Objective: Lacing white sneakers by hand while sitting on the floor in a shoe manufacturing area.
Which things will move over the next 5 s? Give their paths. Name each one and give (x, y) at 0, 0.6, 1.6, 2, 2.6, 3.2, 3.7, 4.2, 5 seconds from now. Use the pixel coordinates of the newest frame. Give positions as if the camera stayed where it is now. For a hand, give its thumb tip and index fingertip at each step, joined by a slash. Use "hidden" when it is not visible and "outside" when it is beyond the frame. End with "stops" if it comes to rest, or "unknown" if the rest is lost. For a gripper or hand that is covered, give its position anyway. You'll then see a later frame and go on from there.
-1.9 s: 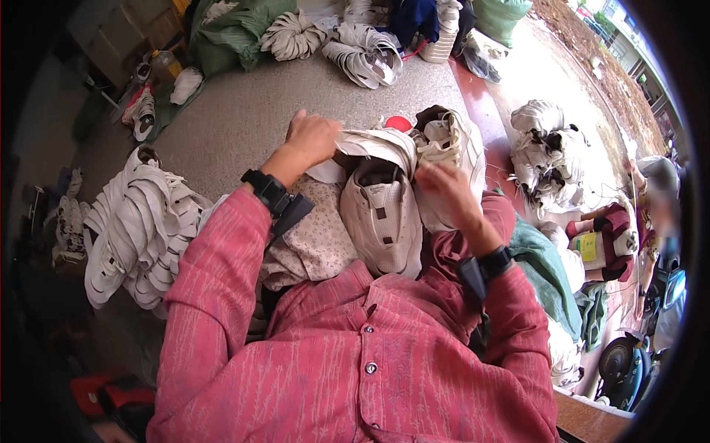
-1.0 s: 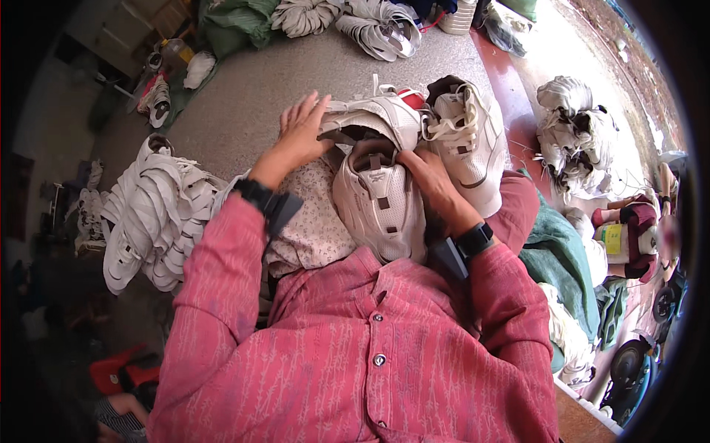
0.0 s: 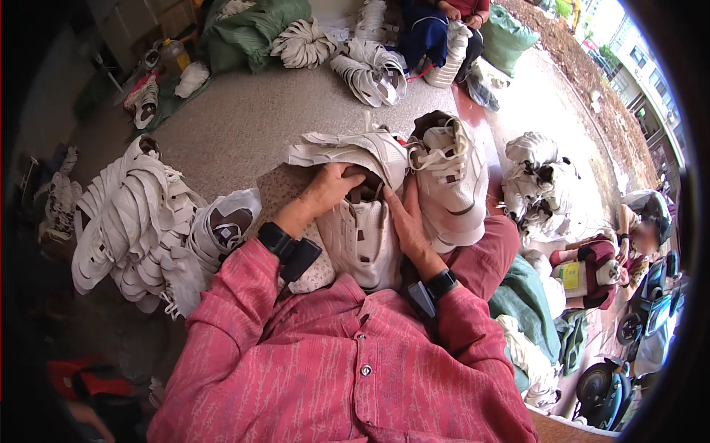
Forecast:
white sneaker upper with brown tongue tabs: (362, 235) (351, 198) (374, 198) (374, 198) (364, 206) (374, 204) (375, 206) (359, 201) (366, 207)
white sneaker uppers with brown lining: (355, 154) (355, 123) (362, 113) stops
left hand: (366, 174)/(369, 161) (375, 147)/(378, 144) (379, 128)/(380, 142) (369, 149)/(368, 139) (350, 149)/(355, 146) (374, 154)/(353, 143) (348, 148)/(350, 148) (362, 170)/(353, 156) (376, 167)/(366, 150)
right hand: (389, 189)/(410, 166) (386, 148)/(417, 165) (406, 160)/(412, 156) (397, 168)/(396, 158) (401, 177)/(405, 159) (437, 162)/(439, 137) (398, 153)/(407, 121) (531, 224)/(525, 224) (500, 330)/(503, 329)

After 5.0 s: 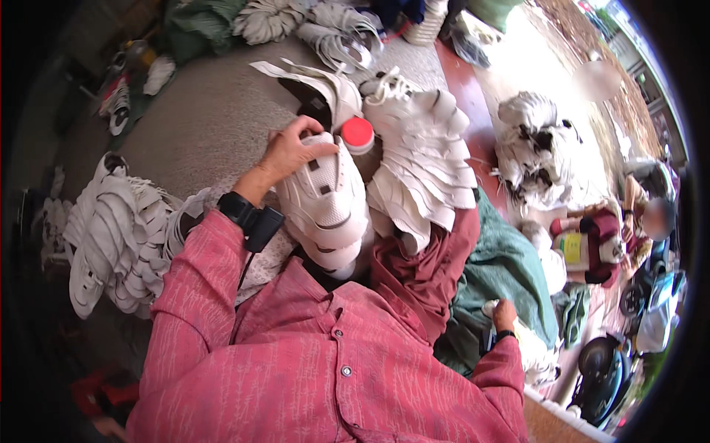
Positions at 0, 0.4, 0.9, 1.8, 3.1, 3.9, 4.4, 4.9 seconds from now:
white shoelace: hidden (491, 302) (436, 283) (283, 261) (335, 260) (353, 262) (332, 198) (329, 198)
left hand: (329, 152)/(317, 132) (363, 221)/(363, 186) (419, 305)/(438, 288) (106, 263)/(107, 254) (299, 160)/(290, 144) (259, 162)/(259, 146) (302, 198)/(306, 190) (318, 204)/(314, 200)
right hand: (493, 305)/(496, 304) (492, 306)/(498, 301) (459, 259)/(452, 263) (584, 198)/(583, 194) (329, 154)/(325, 147) (346, 127)/(341, 110) (346, 204)/(344, 197) (342, 203)/(343, 196)

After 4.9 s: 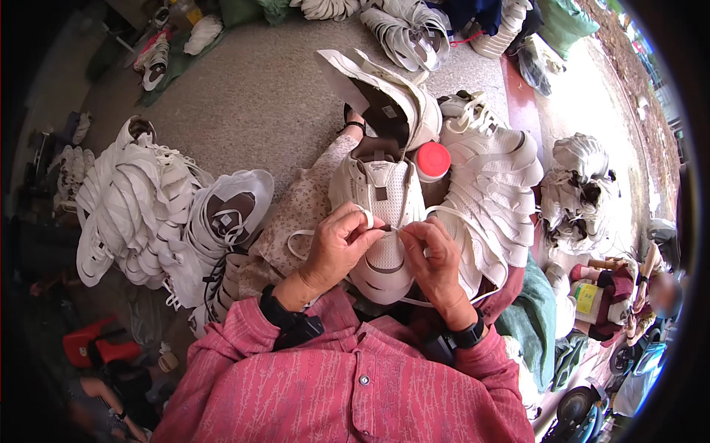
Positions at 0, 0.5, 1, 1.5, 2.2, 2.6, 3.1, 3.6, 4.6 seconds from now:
white shoelace: (393, 229) (395, 229) (383, 232) (343, 231) (380, 227) (367, 226) (373, 218) (380, 221) (404, 240)
left hand: (379, 233)/(376, 228) (376, 235)/(373, 229) (366, 233)/(359, 229) (222, 236)/(211, 236) (348, 244)/(338, 232) (291, 246)/(302, 266) (148, 263)/(152, 260) (125, 280)/(129, 273) (402, 227)/(402, 226)
right hand: (405, 238)/(408, 231) (406, 236)/(405, 227) (397, 238)/(399, 228) (430, 272)/(430, 269) (467, 276)/(450, 283) (570, 305)/(553, 316) (608, 281)/(605, 262) (611, 284)/(609, 273) (419, 249)/(419, 246)

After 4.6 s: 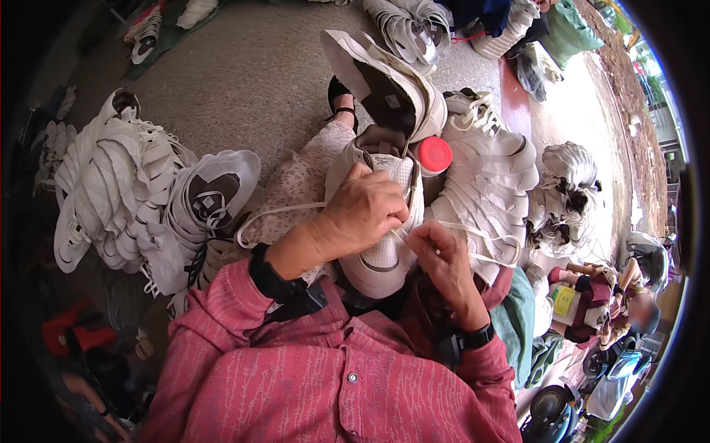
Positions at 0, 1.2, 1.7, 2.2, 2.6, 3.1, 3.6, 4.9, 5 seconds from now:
white shoelace: (399, 234) (402, 231) (376, 224) (373, 225) (377, 226) (371, 230) (370, 230) (377, 220) (378, 220)
left hand: (399, 221)/(399, 220) (403, 221)/(402, 215) (316, 178)/(314, 152) (318, 206)/(318, 189) (350, 219)/(351, 220) (355, 233)/(354, 228) (360, 231)/(354, 230) (362, 224)/(360, 206) (365, 222)/(361, 205)
right hand: (413, 244)/(414, 241) (411, 234)/(422, 216) (412, 234)/(409, 211) (406, 225)/(401, 217) (427, 200)/(411, 198) (390, 227)/(392, 227) (393, 226)/(390, 227) (393, 211)/(383, 203) (395, 216)/(382, 205)

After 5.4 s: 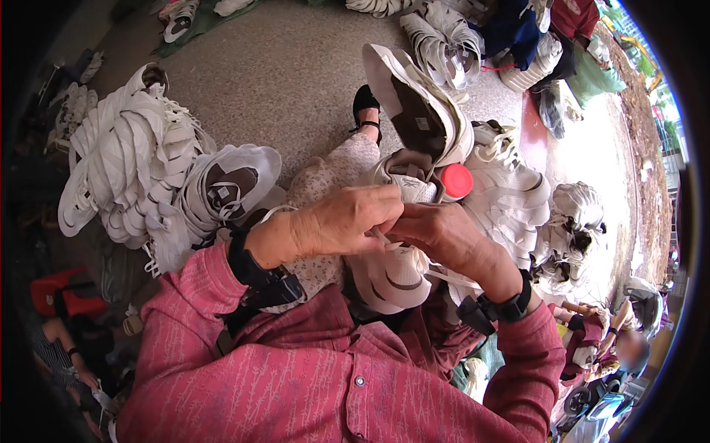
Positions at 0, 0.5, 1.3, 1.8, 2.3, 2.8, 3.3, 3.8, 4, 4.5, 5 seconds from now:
white sneaker upper with brown tongue tabs: (390, 241) (396, 236) (393, 236) (393, 236) (393, 227) (397, 222) (394, 224) (397, 233) (394, 232) stops
white shoelace: (397, 245) (423, 248) (417, 242) (414, 236) (400, 242) (491, 204) (501, 207) (514, 211) (444, 194) (438, 207) (437, 208)
left hand: (383, 246)/(381, 224) (401, 248)/(402, 217) (392, 199)/(403, 194) (407, 203)/(417, 200) (401, 312)/(419, 287) (391, 312)/(419, 284) (400, 284)/(413, 266) (439, 221)/(432, 211) (433, 195)/(433, 202) (430, 200)/(434, 198) (432, 204)/(431, 206)
right hand: (403, 244)/(393, 232) (443, 200)/(442, 190) (430, 194)/(425, 174) (416, 199)/(417, 195) (445, 187)/(443, 194) (655, 120)/(639, 121) unknown

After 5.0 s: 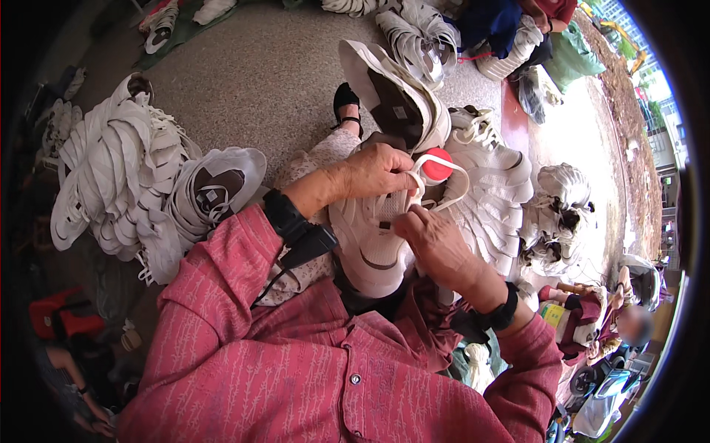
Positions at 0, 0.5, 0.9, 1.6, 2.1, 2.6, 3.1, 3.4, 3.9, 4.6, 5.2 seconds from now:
white shoelace: (419, 190) (419, 189) (419, 189) (417, 185) (436, 213) (385, 208) (385, 209) (401, 209) (418, 212) (410, 221) (407, 219)
left hand: (414, 187)/(413, 189) (414, 184)/(409, 188) (413, 187)/(410, 189) (404, 136)/(408, 160) (487, 203)/(492, 242) (156, 146)/(169, 139) (212, 183)/(209, 182) (390, 186)/(395, 180) (407, 207)/(407, 202) (403, 215)/(405, 210) (400, 215)/(400, 210)
right hand: (405, 237)/(403, 229) (417, 244)/(406, 229) (408, 242)/(408, 234) (415, 237)/(411, 228) (436, 179)/(436, 154) (562, 212)/(560, 212) (573, 206)/(566, 198) (462, 191)/(453, 182) (428, 219)/(427, 215) (421, 224)/(420, 220) (417, 227)/(415, 222)

